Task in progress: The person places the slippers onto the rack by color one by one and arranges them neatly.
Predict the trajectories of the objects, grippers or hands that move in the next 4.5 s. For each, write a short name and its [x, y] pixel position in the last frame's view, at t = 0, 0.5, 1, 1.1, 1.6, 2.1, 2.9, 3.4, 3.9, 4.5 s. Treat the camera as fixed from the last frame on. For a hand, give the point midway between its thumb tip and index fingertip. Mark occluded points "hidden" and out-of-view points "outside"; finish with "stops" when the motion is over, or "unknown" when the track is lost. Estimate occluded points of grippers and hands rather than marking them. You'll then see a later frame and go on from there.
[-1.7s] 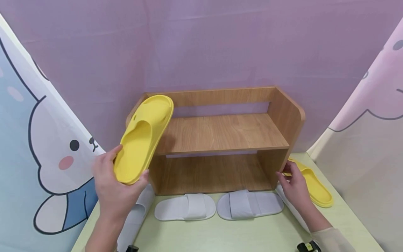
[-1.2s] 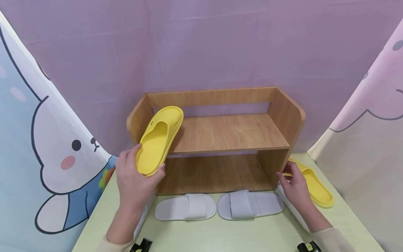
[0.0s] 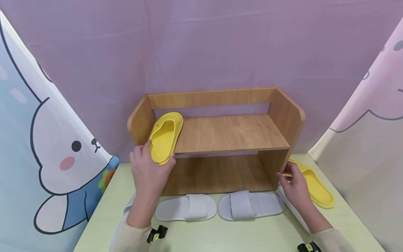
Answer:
left hand: [161, 149] [161, 147] [163, 145] [163, 145] [163, 147] [157, 156] [153, 166] [146, 172] [145, 174] [149, 176]

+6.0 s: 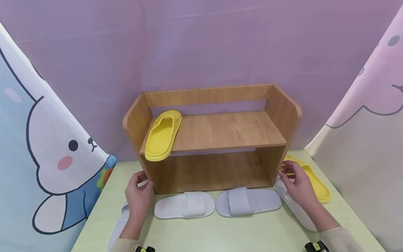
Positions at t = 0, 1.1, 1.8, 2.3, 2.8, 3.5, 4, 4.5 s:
yellow slipper: [310, 180] [304, 177] [303, 175] [303, 175] [303, 172] [306, 158] [309, 151] [315, 138]
right hand: [280, 169] [313, 180] [312, 182] [313, 184] [314, 183] [313, 171] [313, 164] [320, 154]

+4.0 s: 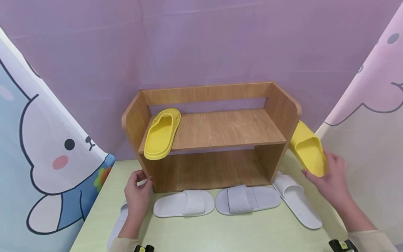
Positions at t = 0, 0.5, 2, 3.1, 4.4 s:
yellow slipper: [308, 149] [314, 136] [325, 116] [255, 128] [214, 128]
right hand: [312, 162] [319, 152] [326, 139] [269, 146] [225, 139]

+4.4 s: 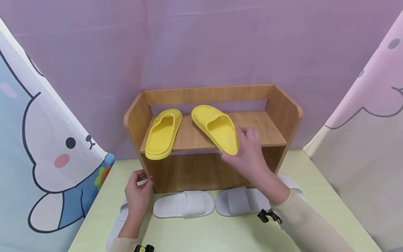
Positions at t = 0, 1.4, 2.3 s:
yellow slipper: [216, 129] [202, 126] [197, 131]
right hand: [226, 140] [207, 137] [198, 145]

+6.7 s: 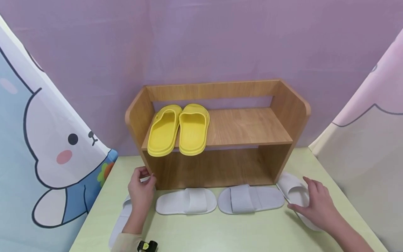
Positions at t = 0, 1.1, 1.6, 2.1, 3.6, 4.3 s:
white slipper: [299, 198] [298, 197] [299, 191] [305, 179] [323, 140] [329, 124]
right hand: [297, 193] [306, 211] [307, 206] [311, 195] [323, 160] [328, 146]

